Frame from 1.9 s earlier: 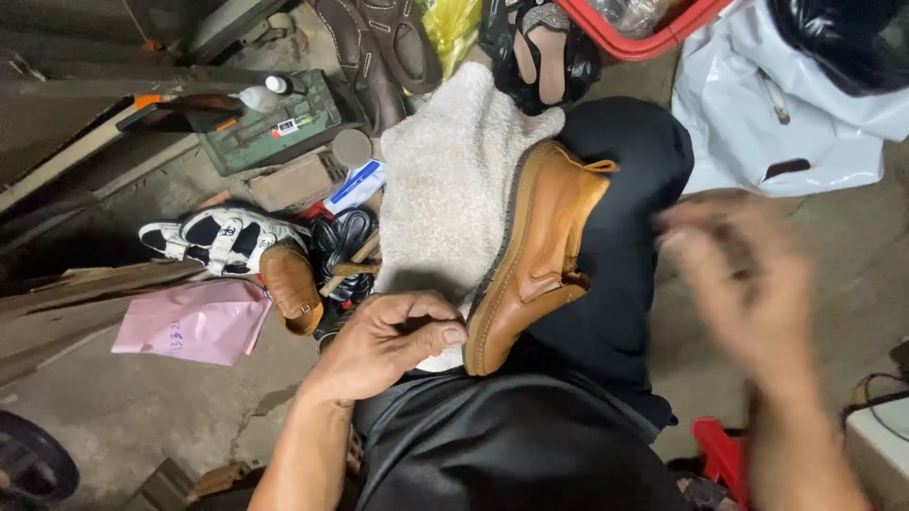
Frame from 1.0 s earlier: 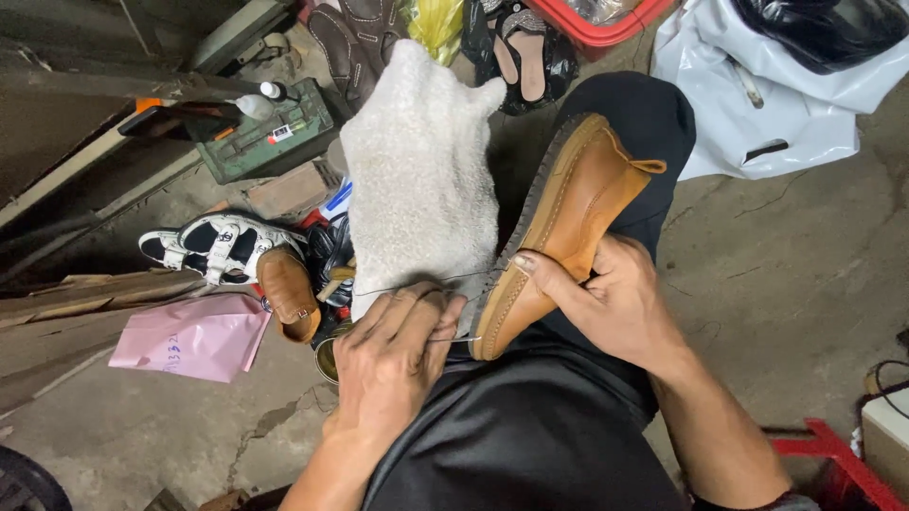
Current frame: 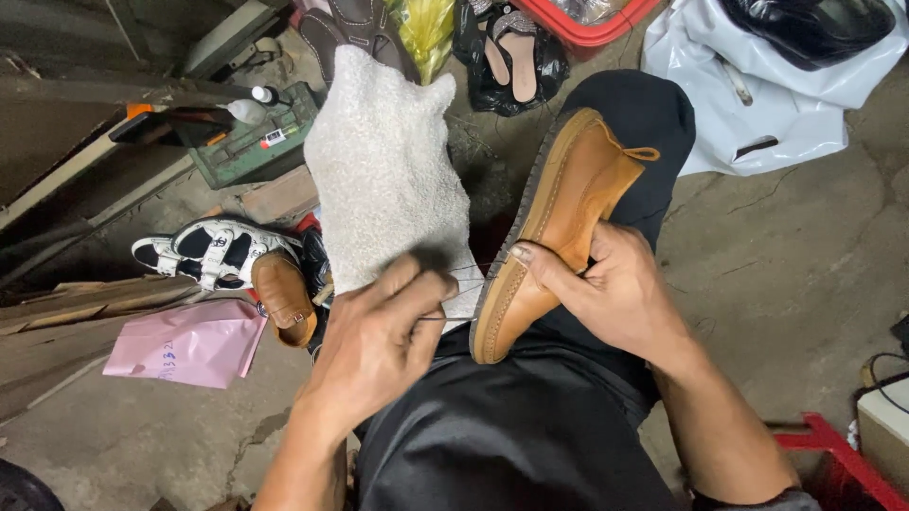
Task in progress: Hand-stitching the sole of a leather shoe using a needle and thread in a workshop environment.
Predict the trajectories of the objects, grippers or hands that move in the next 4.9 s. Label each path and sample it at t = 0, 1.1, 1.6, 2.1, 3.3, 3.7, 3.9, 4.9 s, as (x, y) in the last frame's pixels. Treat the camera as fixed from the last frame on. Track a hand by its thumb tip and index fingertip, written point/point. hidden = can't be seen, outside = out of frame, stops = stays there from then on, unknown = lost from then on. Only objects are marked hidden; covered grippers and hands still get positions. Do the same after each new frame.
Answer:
tan leather shoe: (558, 230) (494, 217) (494, 217) (508, 223) (547, 236) (526, 223) (518, 226) (527, 233)
stitching awl needle: (440, 319) hidden hidden (439, 347) (441, 376) (444, 345) (379, 334) (431, 303)
dark stitching thread: (463, 281) (444, 311) (380, 241) (359, 286) (359, 332) (359, 332) (411, 311) (433, 275)
left hand: (432, 303)/(445, 297) (150, 417)/(153, 440) (332, 284)/(330, 261) (444, 313)/(454, 299) (471, 359)/(453, 298) (466, 342)/(447, 275) (395, 338)/(402, 306) (402, 352)/(413, 311)
right hand: (526, 254)/(529, 253) (563, 254)/(595, 257) (787, 145)/(753, 206) (694, 83)/(679, 125) (528, 291)/(524, 284) (505, 273)/(526, 280) (505, 271)/(496, 260) (500, 288)/(554, 286)

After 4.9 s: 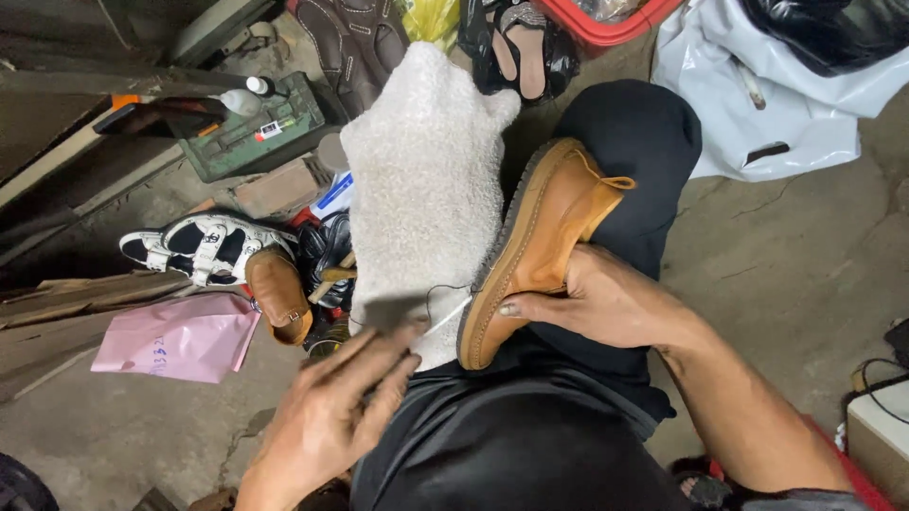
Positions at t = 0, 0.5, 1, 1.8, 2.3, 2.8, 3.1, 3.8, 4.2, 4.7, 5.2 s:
tan leather shoe: (538, 248) (539, 246) (537, 239) (518, 239) (522, 235) (507, 251) (507, 251) (509, 259) (518, 256) (525, 249) (530, 250)
stitching awl needle: (438, 324) (447, 317) (445, 315) (461, 294) (454, 297) (424, 298) (429, 300) (427, 302) (440, 298) (453, 300) (474, 300)
dark stitching thread: (440, 291) (440, 291) (440, 291) hidden hidden (613, 213) (444, 287) (416, 339) hidden hidden hidden
left hand: (407, 376)/(420, 332) (404, 362)/(439, 322) (403, 368)/(437, 317) (412, 344)/(469, 291) (430, 331)/(453, 314) (398, 322)/(417, 315) (389, 330)/(417, 321) (409, 319)/(426, 303) (423, 312)/(456, 303) (419, 328)/(460, 339) (430, 330)/(479, 325)
right hand: (508, 304)/(565, 305) (511, 296)/(556, 303) (506, 290)/(547, 297) (504, 280)/(547, 286) (510, 279)/(554, 282) (682, 238)/(657, 216) (563, 255)/(546, 236) (547, 267)/(528, 263) (520, 258)/(495, 253) (532, 252)/(505, 239) (544, 272)/(516, 248)

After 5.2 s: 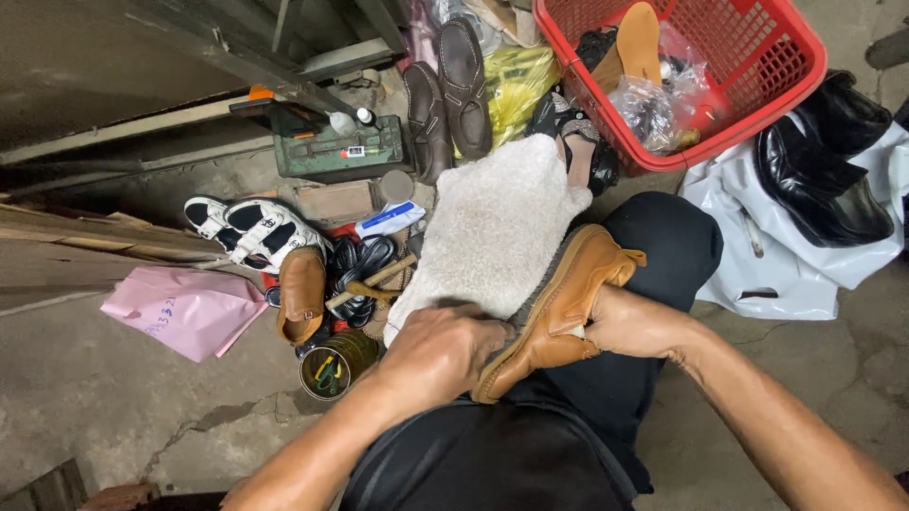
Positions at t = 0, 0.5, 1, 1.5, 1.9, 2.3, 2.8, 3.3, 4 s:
stitching awl needle: (507, 334) (439, 307) (371, 280) (410, 298) (453, 340) (429, 374) (461, 380) (420, 355) hidden
dark stitching thread: hidden hidden (439, 302) (466, 302) (467, 289) (438, 343) (481, 336) (475, 348) hidden
left hand: (464, 349)/(504, 357) (439, 344)/(477, 318) (407, 305)/(319, 302) (437, 315)/(420, 321) (460, 330)/(476, 323) (449, 378)/(400, 401) (416, 348)/(464, 310) (445, 369)/(452, 371) unknown
right hand: (563, 332)/(543, 306) (568, 312)/(544, 317) (561, 310)/(544, 313) (640, 298)/(660, 274) (521, 310)/(521, 278) (521, 310)/(524, 283) (563, 326)/(585, 277) (549, 322)/(583, 261) (589, 329)/(609, 343)

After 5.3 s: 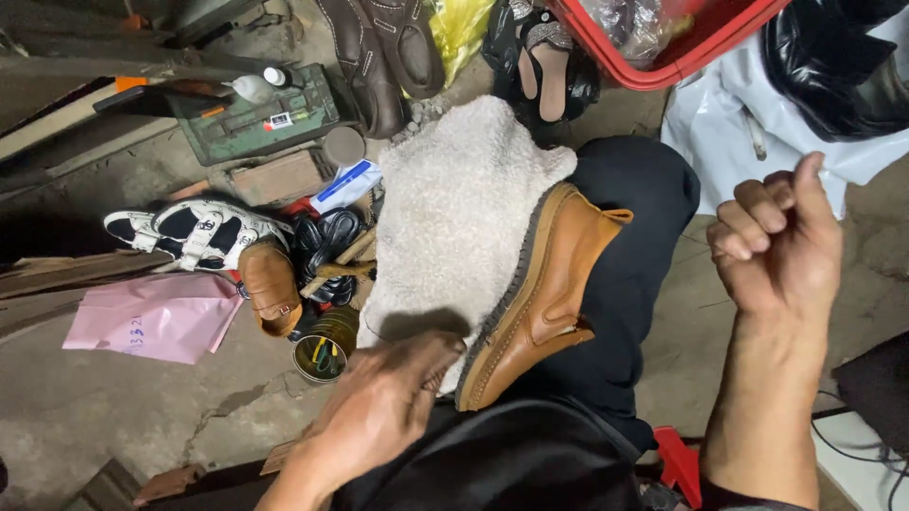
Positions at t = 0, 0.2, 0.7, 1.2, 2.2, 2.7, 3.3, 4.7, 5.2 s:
stitching awl needle: (435, 383) (458, 410) (452, 408) (456, 400) (452, 375) (449, 348) (453, 345) (460, 349) (443, 348)
dark stitching thread: (369, 329) (376, 325) (377, 339) (403, 371) (403, 371) (403, 371) (403, 371) hidden (450, 396)
left hand: (416, 384)/(464, 352) (425, 391)/(470, 355) (454, 365)/(471, 349) (484, 383)/(471, 344) (419, 425)/(436, 377) (404, 403)/(435, 358) (405, 401)/(442, 355) (425, 377)/(457, 350) (384, 382)/(430, 366)
right hand: (823, 155)/(794, 206) (816, 130)/(793, 176) (768, 119)/(762, 159) (597, 333)/(568, 315) (536, 336)/(556, 308) (512, 338)/(492, 341) (518, 332)/(499, 339) (565, 309)/(548, 317) (619, 353)/(619, 347)

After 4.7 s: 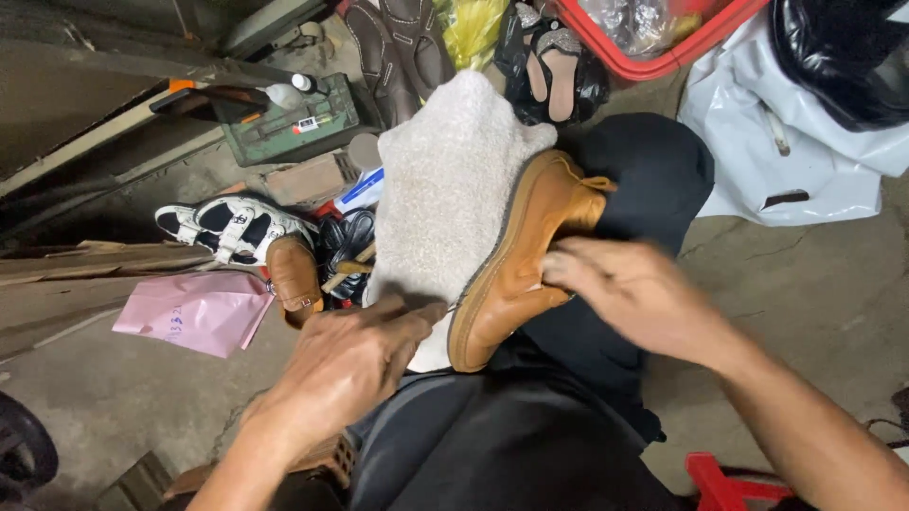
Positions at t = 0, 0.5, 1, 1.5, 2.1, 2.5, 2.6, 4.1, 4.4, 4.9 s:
tan leather shoe: (520, 258) (520, 258) (520, 258) (537, 274) (541, 269) (537, 269) (541, 268) (516, 256) (513, 262) (516, 266)
stitching awl needle: (446, 309) (431, 309) (429, 318) (442, 315) (459, 324) (454, 316) (459, 320) (388, 304) (338, 299) (379, 311)
dark stitching thread: hidden (411, 316) (392, 325) hidden hidden hidden hidden (419, 290) (424, 285) (418, 304)
left hand: (411, 334)/(444, 311) (373, 338)/(419, 327) (394, 333)/(407, 341) (412, 325)/(410, 345) (415, 350)/(461, 323) (433, 321)/(460, 328) (449, 329)/(471, 334) (414, 330)/(370, 304) (372, 303)/(382, 299) (409, 308)/(415, 306)
right hand: (545, 266)/(533, 280) (593, 303)/(598, 302) (597, 293)/(569, 280) (557, 295)/(518, 304) (562, 295)/(518, 304) (547, 294)/(533, 312) (544, 295)/(534, 303) (561, 244)/(563, 239) (594, 230)/(610, 212) (484, 277)/(515, 195)

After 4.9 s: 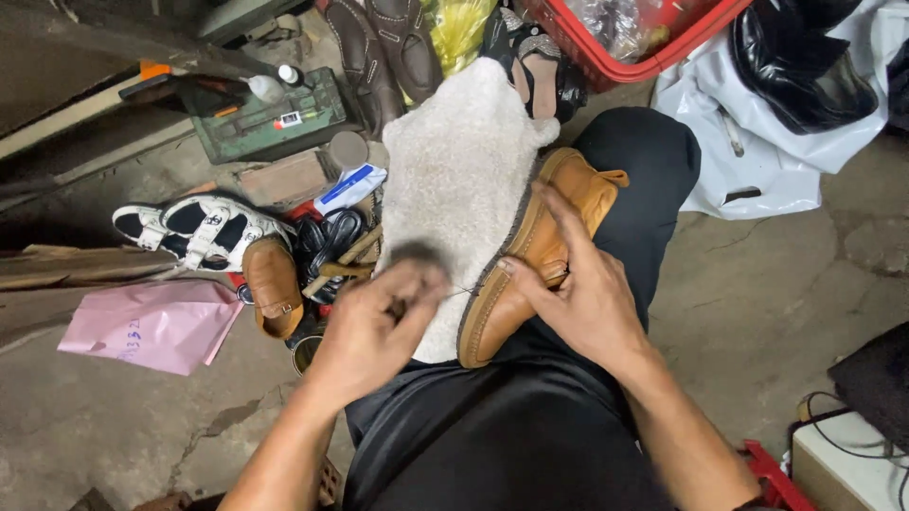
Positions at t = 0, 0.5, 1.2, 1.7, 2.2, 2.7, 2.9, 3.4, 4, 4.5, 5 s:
tan leather shoe: (538, 255) (537, 260) (535, 256) (535, 256) (536, 260) (545, 266) (545, 266) (550, 265) (561, 273) (543, 259) (549, 267)
stitching awl needle: (405, 304) (304, 375) (429, 325) (413, 349) (445, 332) (67, 388) (68, 403) (454, 366) (457, 383) (416, 346) (456, 343)
dark stitching thread: (460, 291) (422, 305) (452, 298) (451, 299) (470, 312) (426, 317) (423, 326) (598, 276) hidden hidden hidden
left hand: (437, 300)/(441, 298) (347, 362)/(314, 404) (437, 317)/(413, 331) (418, 344)/(440, 325) (458, 327)/(465, 321) (115, 375)/(107, 378) (99, 391)/(92, 408) (471, 354)/(478, 295) (452, 358)/(477, 336) (441, 339)/(450, 306) (402, 392)/(435, 348)
right hand: (509, 267)/(538, 186) (527, 288)/(563, 195) (722, 193)/(741, 180) (604, 257)/(601, 237) (588, 279)/(571, 263) (624, 250)/(657, 275) (715, 215)/(755, 256) (622, 289)/(596, 271) (594, 275)/(609, 265) (607, 264)/(613, 253) (528, 314)/(506, 315)

